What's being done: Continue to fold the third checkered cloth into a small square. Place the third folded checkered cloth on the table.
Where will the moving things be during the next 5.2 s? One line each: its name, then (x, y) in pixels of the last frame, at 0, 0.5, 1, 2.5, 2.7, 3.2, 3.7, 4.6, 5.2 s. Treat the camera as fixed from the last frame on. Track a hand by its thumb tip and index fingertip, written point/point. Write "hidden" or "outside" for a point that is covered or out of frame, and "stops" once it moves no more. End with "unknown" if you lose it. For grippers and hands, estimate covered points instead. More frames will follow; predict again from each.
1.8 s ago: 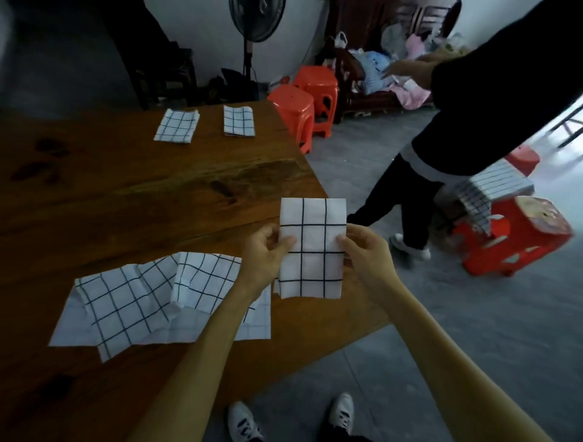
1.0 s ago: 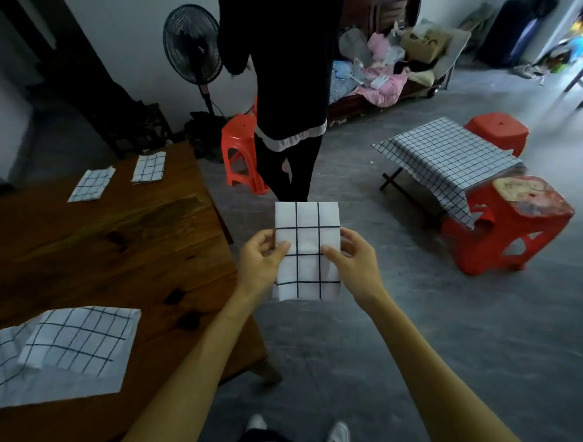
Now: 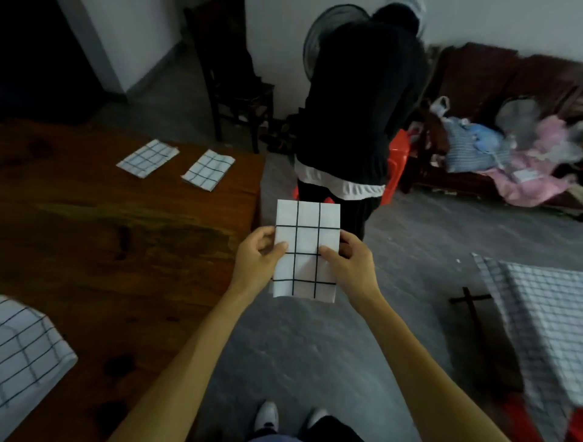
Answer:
white checkered cloth: (306, 251) (278, 187) (240, 167) (225, 100) (217, 86) (172, 101) (109, 126) (83, 153) (83, 153)
left hand: (287, 241)/(282, 228) (276, 175)/(264, 163) (233, 152)/(217, 145) (222, 75)/(210, 71) (216, 61)/(205, 57) (164, 79)/(153, 77) (100, 106)/(86, 112) (85, 115)/(91, 137) (277, 98)/(283, 129)
right hand: (323, 248)/(328, 231) (297, 170)/(297, 159) (255, 142)/(253, 133) (236, 77)/(230, 69) (227, 60)/(220, 51) (173, 74)/(159, 66) (102, 100)/(83, 98) (74, 121)/(53, 128) (248, 103)/(239, 120)

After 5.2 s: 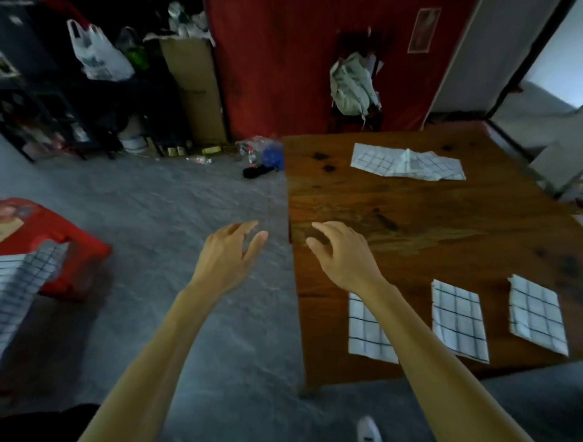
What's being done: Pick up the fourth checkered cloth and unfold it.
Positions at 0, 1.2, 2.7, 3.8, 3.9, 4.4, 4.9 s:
white checkered cloth: (407, 163) (407, 163) (407, 163) (407, 163) (407, 163) (405, 151) (402, 140)
left hand: (266, 230)/(255, 224) (246, 87)/(247, 83) (346, 52)/(355, 60) (367, 119)/(373, 126) (365, 128)/(373, 135) (360, 147)/(368, 151) (392, 122)/(393, 120)
right hand: (310, 236)/(312, 221) (271, 94)/(279, 93) (355, 61)/(365, 67) (363, 128)/(369, 135) (364, 137)/(370, 144) (369, 154)/(369, 157) (367, 130)/(375, 133)

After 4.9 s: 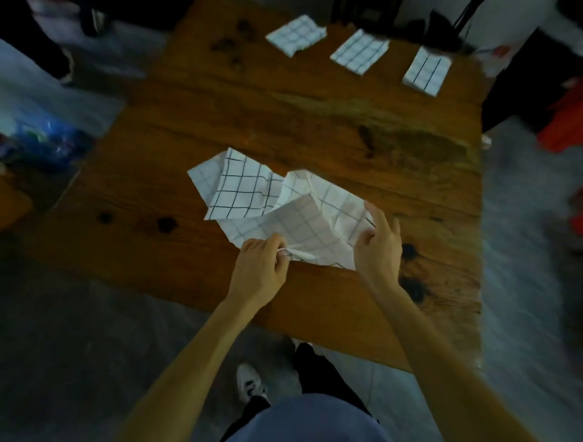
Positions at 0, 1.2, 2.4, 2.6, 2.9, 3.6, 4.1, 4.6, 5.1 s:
white checkered cloth: (287, 211) (273, 145) (308, 209) (303, 240) (299, 255) (303, 228) stops
left hand: (285, 252)/(283, 253) (235, 71)/(235, 73) (224, 237)/(236, 228) (218, 265)/(228, 266) (231, 234)/(236, 236) (264, 178)/(272, 163) (289, 223)/(284, 199) (292, 224)/(287, 201) (292, 225)/(287, 204)
right hand: (366, 231)/(368, 201) (362, 107)/(361, 130) (336, 272)/(355, 286) (333, 304)/(354, 317) (347, 280)/(369, 300) (349, 198)/(360, 197) (305, 237)/(317, 221) (305, 245)/(323, 223) (306, 242)/(322, 222)

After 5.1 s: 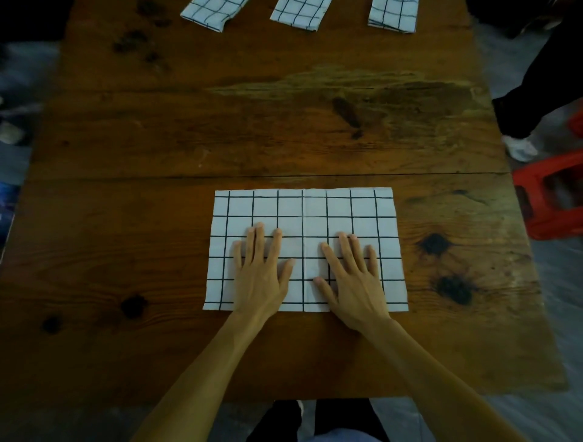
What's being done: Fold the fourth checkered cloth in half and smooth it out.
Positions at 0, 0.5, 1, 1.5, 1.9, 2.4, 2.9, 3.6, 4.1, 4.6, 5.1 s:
white checkered cloth: (304, 249) (303, 249) (303, 250) (305, 250) (305, 250) (305, 251) (305, 252) (307, 251) (305, 268) (330, 361) (359, 376)
left hand: (291, 258)/(276, 230) (279, 267)/(262, 235) (274, 265)/(262, 234) (275, 267)/(261, 235) (274, 266)/(262, 235) (274, 266)/(262, 235) (303, 311)/(296, 284) (303, 308)/(298, 303) (316, 307)/(307, 298) (345, 313)/(349, 270) (377, 322)/(352, 296)
right hand: (315, 275)/(326, 240) (316, 277)/(326, 240) (327, 267)/(336, 235) (276, 274)/(278, 242) (358, 272)/(364, 243) (349, 268)/(353, 239) (348, 280)/(348, 253) (308, 308)/(312, 292) (342, 296)/(338, 278) (404, 310)/(367, 288) (456, 275)/(432, 270)

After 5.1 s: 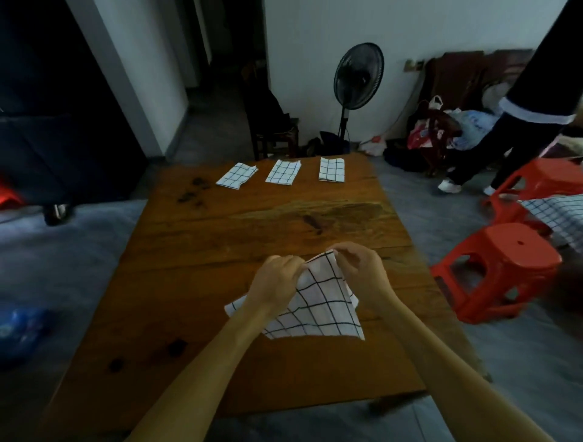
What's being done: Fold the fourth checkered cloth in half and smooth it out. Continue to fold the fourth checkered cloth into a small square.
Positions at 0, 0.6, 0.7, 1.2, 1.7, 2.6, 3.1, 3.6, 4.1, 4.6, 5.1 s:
white checkered cloth: (310, 301) (318, 274) (317, 273) (315, 278) (314, 264) (313, 269) (306, 277) (322, 260) (328, 255) (323, 271) (297, 276)
left hand: (306, 261)/(304, 269) (295, 265)/(291, 273) (289, 273)/(288, 279) (310, 247)/(309, 251) (286, 238)/(286, 239) (307, 240)/(306, 235) (297, 243)/(297, 233) (281, 276)/(283, 270) (318, 245)/(310, 230) (288, 270)/(289, 271) (280, 246)/(285, 245)
right hand: (335, 250)/(327, 250) (338, 218)/(334, 226) (336, 216)/(334, 227) (307, 241)/(309, 241) (336, 235)/(339, 239) (315, 234)/(310, 231) (301, 225)/(295, 228) (339, 203)/(335, 200) (327, 221)/(321, 222) (329, 218)/(325, 216) (297, 249)/(302, 235)

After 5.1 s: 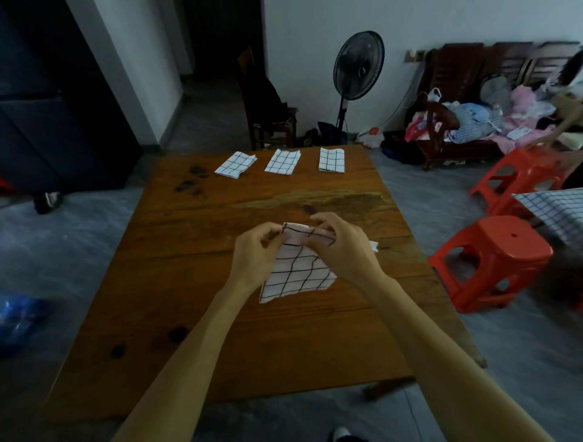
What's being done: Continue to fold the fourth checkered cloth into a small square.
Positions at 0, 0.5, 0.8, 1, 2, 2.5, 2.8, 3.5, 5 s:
white checkered cloth: (302, 264) (300, 267) (305, 244) (306, 243) (306, 259) (307, 260) (311, 259) (309, 260) (279, 232)
left hand: (286, 235)/(291, 233) (285, 230)/(281, 235) (288, 224)/(286, 224) (288, 228)/(288, 224) (278, 249)/(284, 245) (294, 259)/(288, 244) (294, 263)/(289, 243) (295, 259)/(289, 242) (265, 225)/(265, 222)
right hand: (303, 237)/(308, 224) (310, 237)/(324, 240) (307, 220)/(312, 223) (308, 220)/(309, 220) (299, 255)/(301, 241) (315, 257)/(322, 243) (288, 255)/(294, 243) (301, 254)/(305, 242) (290, 212)/(286, 213)

